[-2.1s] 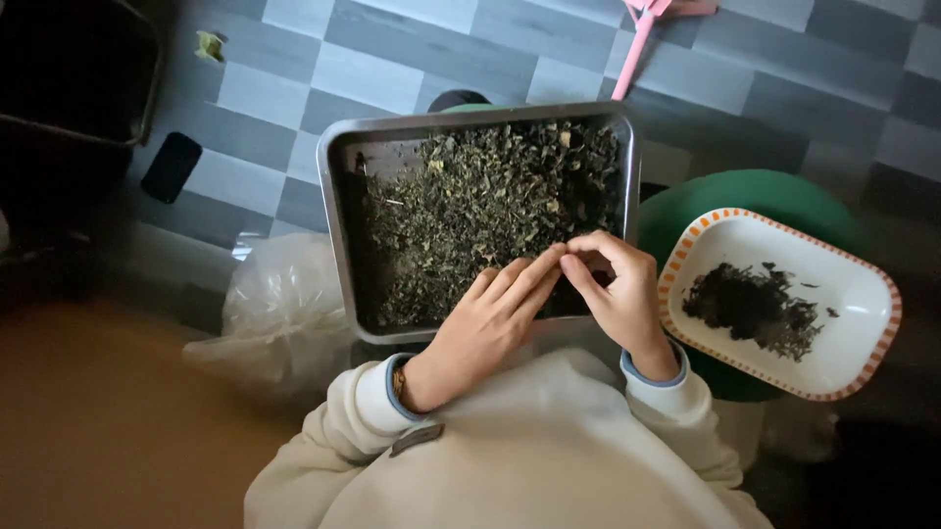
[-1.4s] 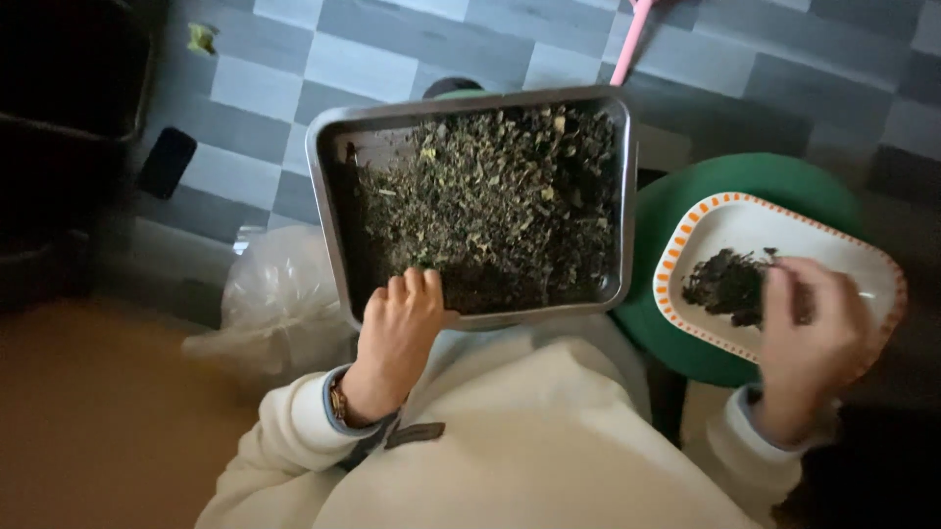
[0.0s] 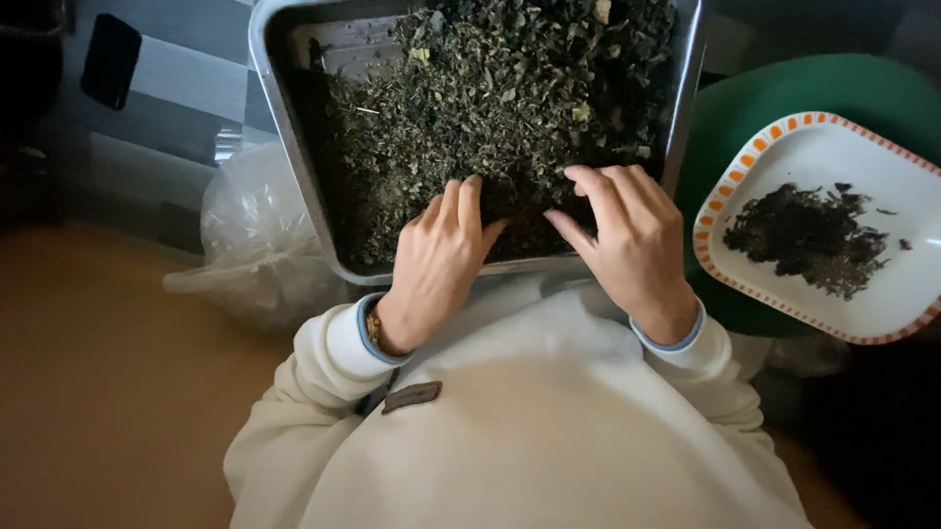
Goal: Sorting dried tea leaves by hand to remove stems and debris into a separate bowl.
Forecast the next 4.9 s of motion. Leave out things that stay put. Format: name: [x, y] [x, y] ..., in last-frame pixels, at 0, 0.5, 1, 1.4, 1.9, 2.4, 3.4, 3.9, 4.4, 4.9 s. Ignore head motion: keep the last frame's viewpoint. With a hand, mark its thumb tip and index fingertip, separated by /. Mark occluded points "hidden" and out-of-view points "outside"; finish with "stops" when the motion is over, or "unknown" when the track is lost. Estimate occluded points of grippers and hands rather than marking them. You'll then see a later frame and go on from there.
small dark tea stem: hidden hidden [545, 202] [567, 205] [538, 229] hidden hidden hidden hidden hidden
left hand: [504, 225]/[473, 184] [497, 232]/[466, 196] [491, 204]/[476, 192] [506, 215]/[496, 202] [521, 226]/[527, 222] [503, 212]/[506, 212] [445, 197]/[434, 193] [476, 231]/[452, 206] [476, 218]/[457, 217] [469, 215]/[458, 215]
right hand: [554, 205]/[568, 171] [539, 197]/[538, 191] [560, 195]/[562, 202] [581, 197]/[578, 204] [545, 218]/[550, 221] [560, 210]/[560, 215] [535, 208]/[541, 215] [707, 218]/[717, 226] [604, 220]/[624, 218] [547, 186]/[559, 186]

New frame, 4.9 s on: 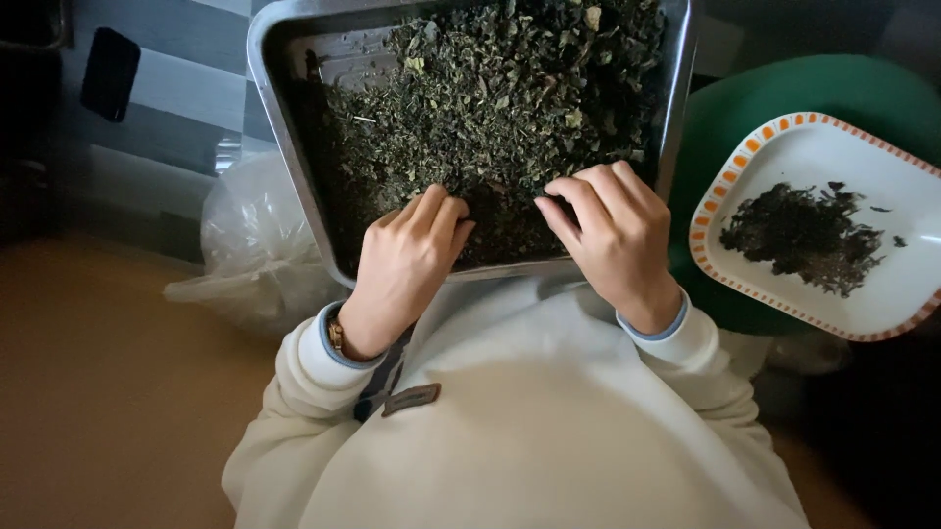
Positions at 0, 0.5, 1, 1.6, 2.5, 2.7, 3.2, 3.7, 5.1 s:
small dark tea leaf fragment: hidden hidden [525, 234] [548, 253] hidden hidden hidden hidden hidden
left hand: [467, 218]/[456, 218] [496, 222]/[494, 225] [521, 232]/[518, 237] [541, 254]/[521, 253] [511, 208]/[509, 181] [512, 205]/[504, 194] [518, 195]/[497, 179] [509, 190]/[499, 181] [494, 198]/[504, 200]
right hand: [544, 188]/[555, 187] [549, 195]/[551, 200] [528, 237]/[533, 224] [559, 255]/[561, 244] [597, 194]/[610, 186] [569, 167]/[585, 163] [571, 160]/[579, 164] [580, 171]/[584, 172] [879, 241]/[886, 234]

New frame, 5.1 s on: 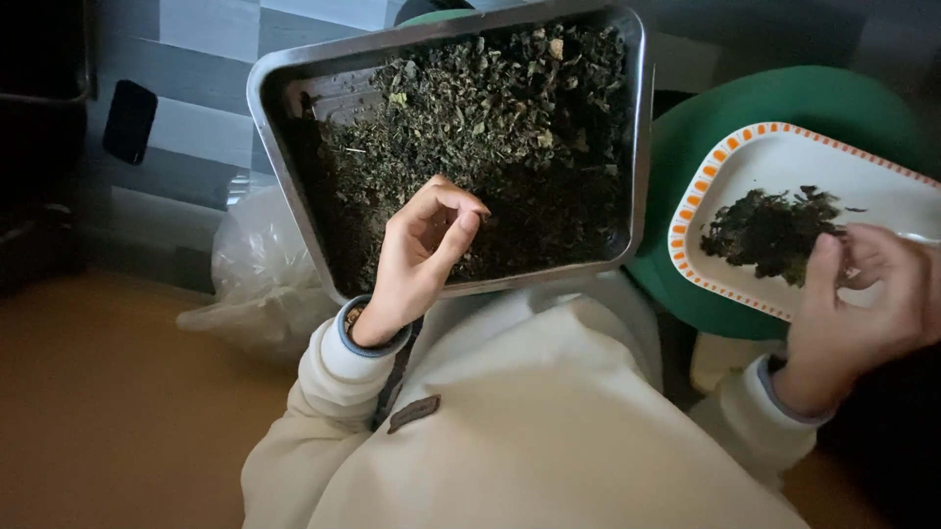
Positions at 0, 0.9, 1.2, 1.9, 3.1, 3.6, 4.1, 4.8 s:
dark dried tea leaf piece: hidden hidden hidden hidden [537, 118] [501, 199] [505, 210] [517, 219]
left hand: [471, 215]/[482, 217] [532, 252]/[537, 251] [525, 252]/[530, 249] [510, 242]/[492, 246] [499, 223]/[477, 231] [492, 217]/[489, 197] [482, 214]/[490, 208] [505, 224]/[511, 218]
right hand: [845, 239]/[848, 232] [553, 238]/[552, 248] [596, 234]/[600, 235] [581, 160]/[598, 176] [548, 110]/[553, 117] [514, 192]/[519, 186] [525, 206]/[520, 198] [526, 210]/[525, 212]

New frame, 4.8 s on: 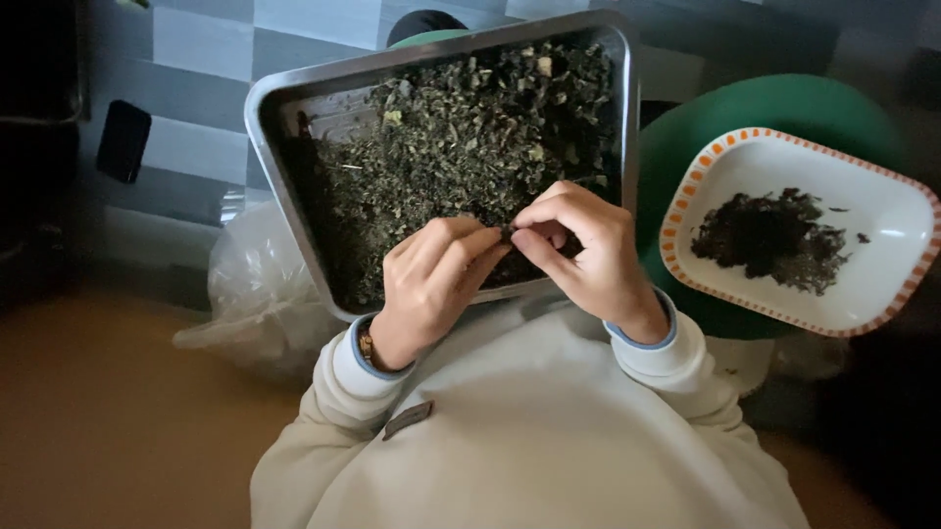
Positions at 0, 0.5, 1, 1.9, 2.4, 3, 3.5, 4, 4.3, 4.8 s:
left hand: [494, 237]/[500, 231] [498, 229]/[499, 228] [493, 235]/[490, 235] [412, 212]/[404, 210] [443, 232]/[429, 230] [441, 231]/[426, 238] [448, 233]/[428, 238] [452, 229]/[432, 234] [468, 229]/[452, 232] [545, 244]/[539, 224]
right hand: [513, 224]/[513, 226] [516, 224]/[509, 223] [504, 226]/[497, 233] [551, 186]/[553, 181] [573, 147]/[562, 121] [551, 113]/[538, 77] [539, 99]/[531, 72] [555, 99]/[548, 88] [633, 171]/[632, 162] [743, 267]/[752, 261]

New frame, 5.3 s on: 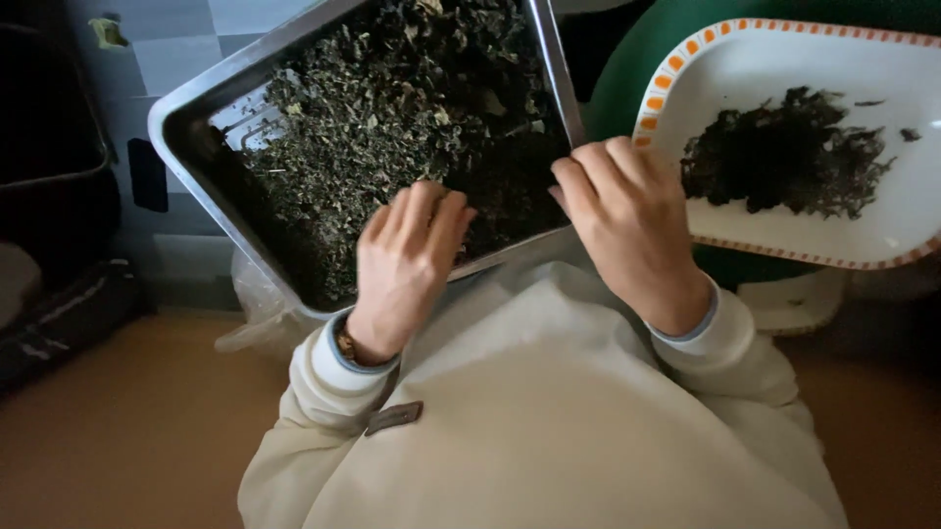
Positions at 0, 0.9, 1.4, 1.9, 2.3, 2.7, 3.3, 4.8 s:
left hand: [470, 205]/[457, 202] [469, 210]/[454, 208] [442, 234]/[410, 228] [443, 257]/[404, 261] [449, 242]/[412, 233] [453, 230]/[419, 212] [428, 224]/[407, 199] [425, 213]/[418, 203]
right hand: [559, 168]/[568, 179] [534, 157]/[537, 157] [729, 163]/[721, 170] [507, 229]/[510, 190] [478, 208]/[477, 175] [470, 201]/[460, 174] [468, 191]/[458, 178] [441, 199]/[436, 195]

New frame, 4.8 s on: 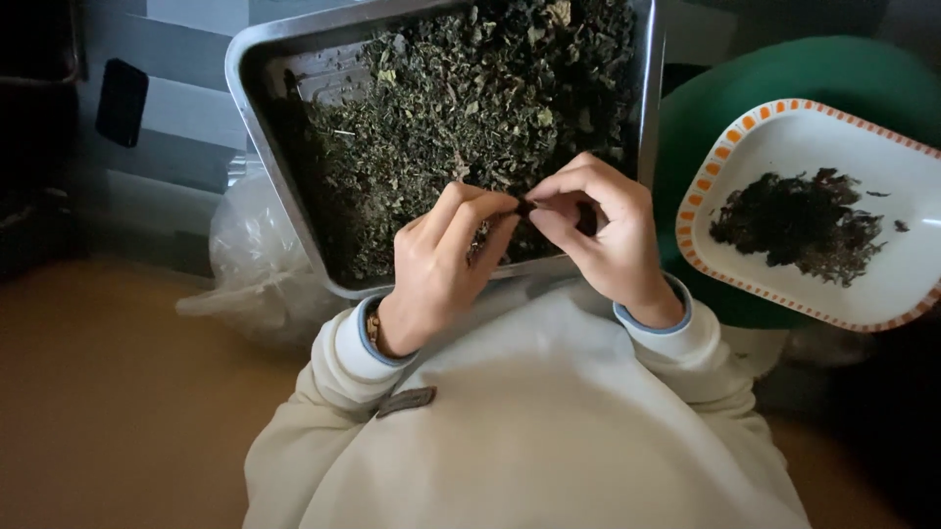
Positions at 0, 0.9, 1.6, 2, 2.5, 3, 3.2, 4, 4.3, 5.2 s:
dark dried tea leaf piece: [523, 207] [515, 222] [531, 236] [527, 234] [530, 249] hidden hidden hidden hidden hidden
left hand: [514, 210]/[517, 200] [504, 220]/[516, 222] [530, 244]/[524, 233] [518, 234]/[519, 233] [522, 238]/[527, 250] [517, 231]/[519, 215] [542, 251]/[550, 239] [366, 229]/[364, 231] [317, 210]/[299, 217] [399, 237]/[381, 217]
right hand: [533, 200]/[531, 195] [523, 216]/[506, 223] [538, 229]/[528, 241] [531, 235]/[528, 242] [534, 247]/[534, 249] [569, 199]/[568, 208] [556, 230]/[547, 226] unknown

